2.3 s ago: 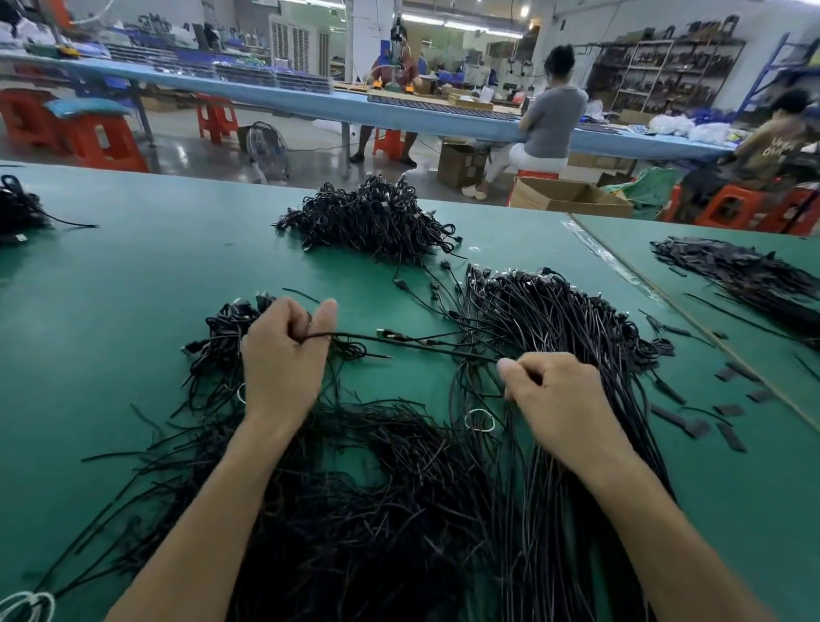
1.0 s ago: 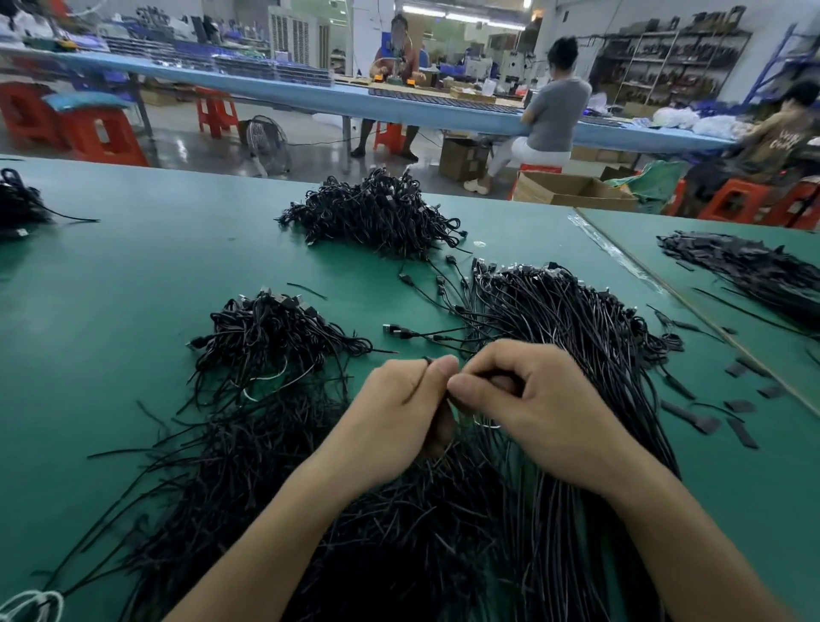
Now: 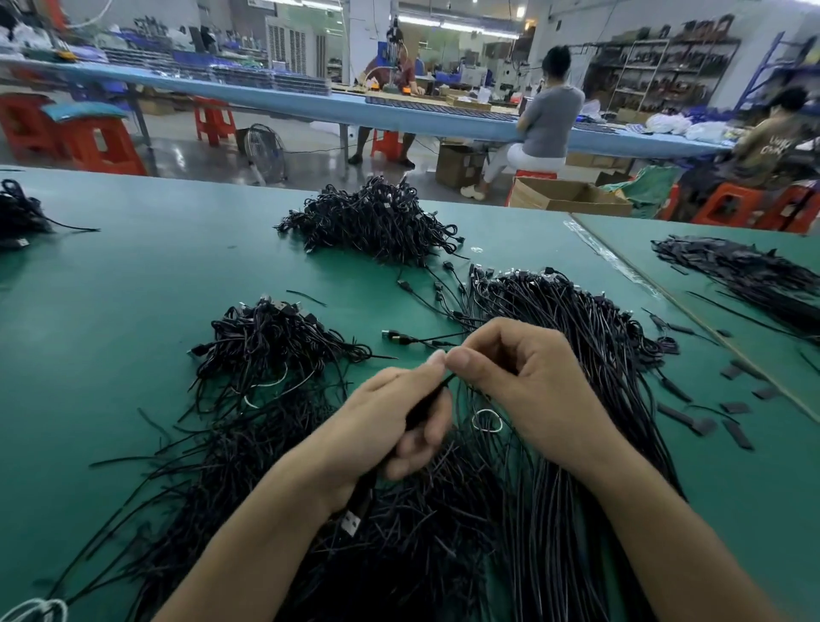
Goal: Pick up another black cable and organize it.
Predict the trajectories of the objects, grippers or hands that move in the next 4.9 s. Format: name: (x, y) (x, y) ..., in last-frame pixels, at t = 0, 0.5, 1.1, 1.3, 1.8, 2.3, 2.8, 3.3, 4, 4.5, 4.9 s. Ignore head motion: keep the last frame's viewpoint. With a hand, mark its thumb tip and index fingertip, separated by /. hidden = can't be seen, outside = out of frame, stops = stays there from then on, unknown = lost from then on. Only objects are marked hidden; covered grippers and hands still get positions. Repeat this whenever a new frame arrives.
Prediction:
black USB cable: (416, 413) (415, 355) (444, 396) (445, 409) (423, 428) (389, 379) (373, 374) (401, 379) (407, 377) (417, 382) (425, 432)
black twist tie: hidden hidden hidden hidden hidden hidden hidden hidden (397, 376) (401, 383) (414, 406)
left hand: (449, 351)/(439, 440) (434, 350)/(456, 386) (443, 355)/(397, 420) (462, 359)/(419, 430) (443, 363)/(480, 409) (388, 330)/(402, 395) (338, 313)/(402, 396) (401, 342)/(429, 395) (382, 323)/(443, 370) (418, 337)/(418, 416) (442, 404)/(427, 448)
right hand: (449, 353)/(455, 371) (423, 418)/(426, 441) (453, 383)/(452, 386) (447, 399)/(465, 402) (436, 389)/(446, 390) (452, 450)/(496, 477) (452, 469)/(483, 490) (487, 433)/(488, 445) (426, 389)/(422, 384) (427, 425)/(416, 421) (424, 416)/(434, 420)

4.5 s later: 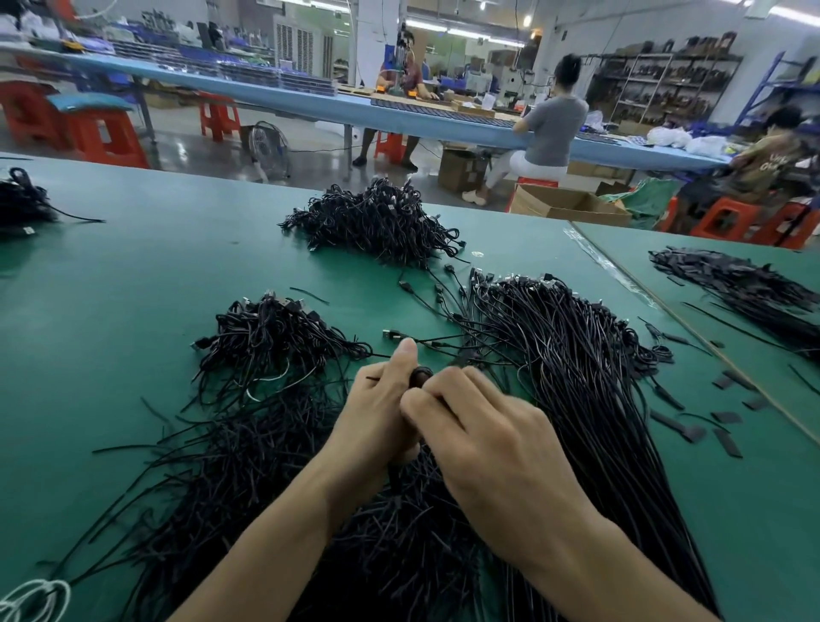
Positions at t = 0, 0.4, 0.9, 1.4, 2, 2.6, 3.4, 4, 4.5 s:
black USB cable: (419, 380) (426, 428) (439, 436) (445, 458) (451, 356) (412, 404) (461, 389) (444, 376) (461, 367)
black twist tie: (404, 380) (416, 403) hidden hidden hidden hidden hidden hidden hidden
left hand: (422, 336)/(419, 413) (443, 402)/(427, 444) (488, 490)/(476, 454) (486, 504)/(473, 482) (472, 374)/(463, 354) (428, 369)/(376, 332) (474, 406)/(438, 394) (439, 353)/(467, 358) (488, 404)/(445, 396)
right hand: (428, 421)/(418, 416) (426, 412)/(436, 416) (428, 419)/(420, 406) (427, 436)/(422, 441) (463, 354)/(459, 359) (412, 413)/(421, 423) (466, 368)/(465, 375) (449, 382)/(448, 393) (470, 357)/(472, 359)

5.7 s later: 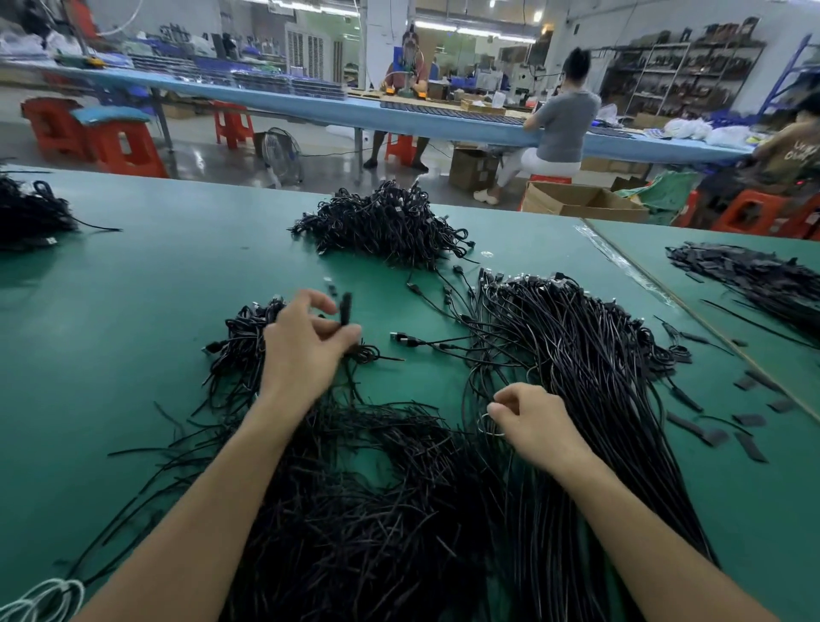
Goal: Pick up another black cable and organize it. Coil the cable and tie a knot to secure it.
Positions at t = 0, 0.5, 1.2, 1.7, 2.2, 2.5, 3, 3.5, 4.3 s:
black USB cable: hidden (490, 365) (465, 391) (474, 378) (442, 384) (421, 379) (473, 394) (412, 396) (453, 441)
left hand: (361, 330)/(341, 313) (356, 334)/(359, 304) (459, 388)/(410, 415) (499, 413)/(456, 482) (448, 364)/(461, 410) (432, 328)/(416, 405) (461, 361)/(470, 435) (409, 325)/(459, 336) (469, 370)/(436, 439)
right hand: (492, 401)/(492, 398) (492, 363)/(483, 375) (473, 413)/(467, 397) (487, 347)/(475, 368) (458, 382)/(456, 412) (454, 357)/(448, 386) (446, 400)/(455, 398) (419, 435)/(424, 468) (459, 397)/(476, 398)

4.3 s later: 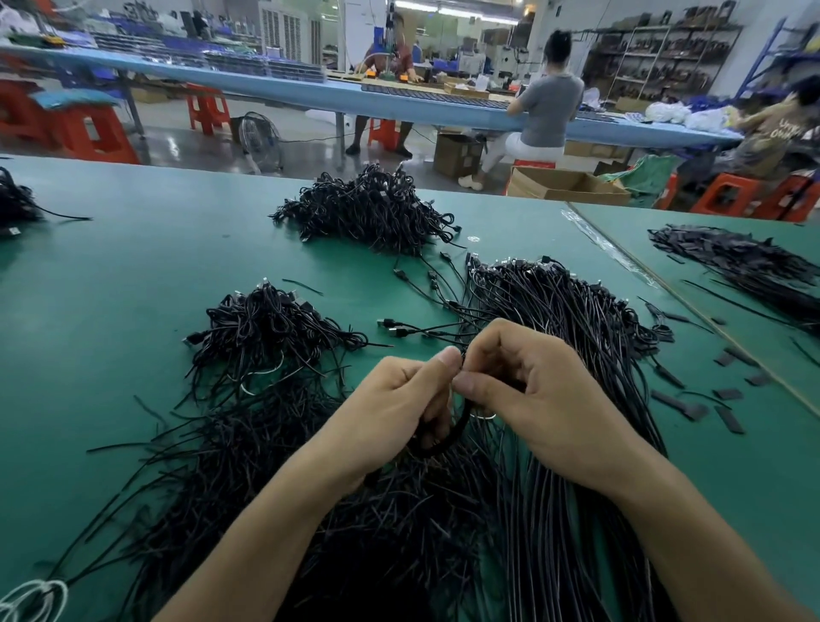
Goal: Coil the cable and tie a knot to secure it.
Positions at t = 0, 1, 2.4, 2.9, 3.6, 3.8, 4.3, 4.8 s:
black USB cable: (445, 423) (381, 348) (408, 427) (440, 433) (439, 403) (454, 392) (430, 342) (434, 348)
left hand: (460, 351)/(427, 422) (372, 299)/(401, 361) (427, 382)/(437, 414) (484, 492)/(482, 464) (455, 390)/(484, 381) (462, 381)/(480, 392) (449, 352)/(454, 394) (419, 315)/(450, 321)
right hand: (450, 380)/(467, 379) (427, 466)/(431, 463) (423, 411)/(411, 410) (429, 414)/(441, 411) (459, 352)/(452, 354) (461, 366)/(444, 365) (443, 345)/(431, 344) (442, 348)/(461, 340)

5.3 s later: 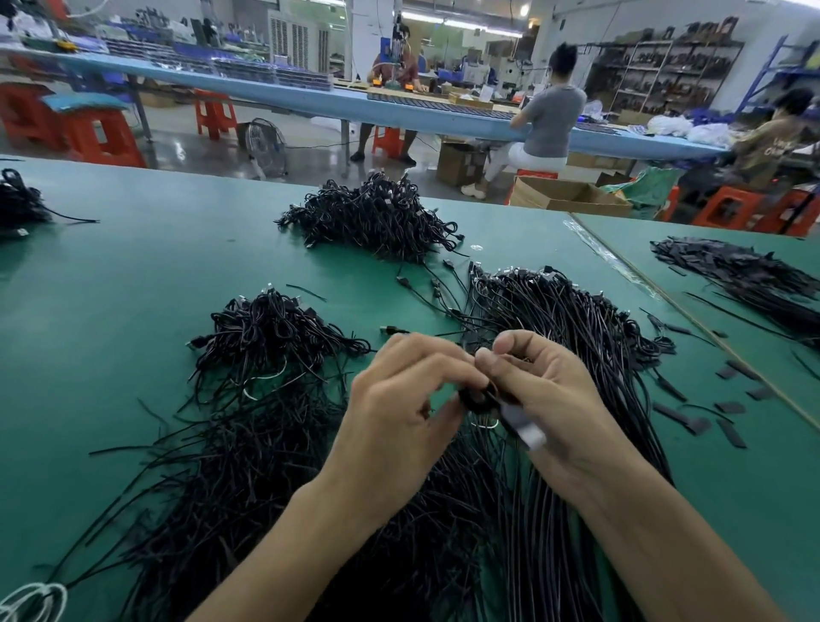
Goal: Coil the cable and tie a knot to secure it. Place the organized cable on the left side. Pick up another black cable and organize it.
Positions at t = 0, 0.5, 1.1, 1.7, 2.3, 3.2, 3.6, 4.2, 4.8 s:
black USB cable: (479, 398) (449, 367) (462, 367) (441, 378) (383, 346) (283, 304) stops
black USB cable: hidden hidden hidden hidden hidden (425, 357) (430, 367) (398, 382) (388, 380)
left hand: (470, 394)/(480, 370) (415, 349)/(476, 346) (486, 396)/(454, 402) (450, 354)/(461, 374) (391, 364)/(386, 335) (401, 328)/(386, 374) (423, 366)/(388, 401) (402, 303)/(443, 362) (415, 313)/(409, 381)
right hand: (475, 357)/(488, 348) (453, 372)/(480, 369) (460, 354)/(490, 369) (447, 381)/(478, 383) (473, 392)/(469, 375) (482, 363)/(483, 387) (454, 392)/(439, 373) (419, 422)/(430, 466) (448, 362)/(437, 392)

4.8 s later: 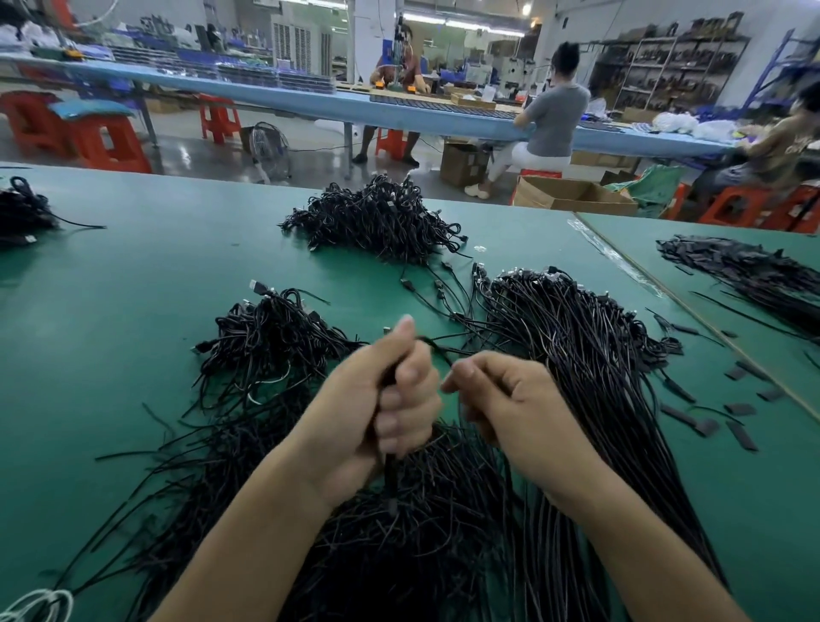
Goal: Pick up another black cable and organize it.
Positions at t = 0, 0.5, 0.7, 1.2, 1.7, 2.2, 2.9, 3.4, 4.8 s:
black USB cable: (391, 385) (431, 413) (399, 394) (454, 420) (431, 432) (436, 432) (391, 364) (419, 389) (437, 430)
left hand: (417, 317)/(411, 386) (444, 352)/(461, 437) (426, 322)/(427, 394) (458, 365)/(461, 431) (471, 373)/(434, 442) (447, 367)/(464, 408) (385, 316)/(389, 392) (428, 343)/(438, 417) (449, 375)/(467, 442)
right hand: (451, 367)/(441, 397) (434, 380)/(449, 388) (456, 353)/(446, 377) (441, 421)/(447, 441) (461, 403)/(456, 395) (443, 398)/(443, 388) (432, 497)/(454, 484) (505, 344)/(514, 333) (425, 431)/(411, 422)

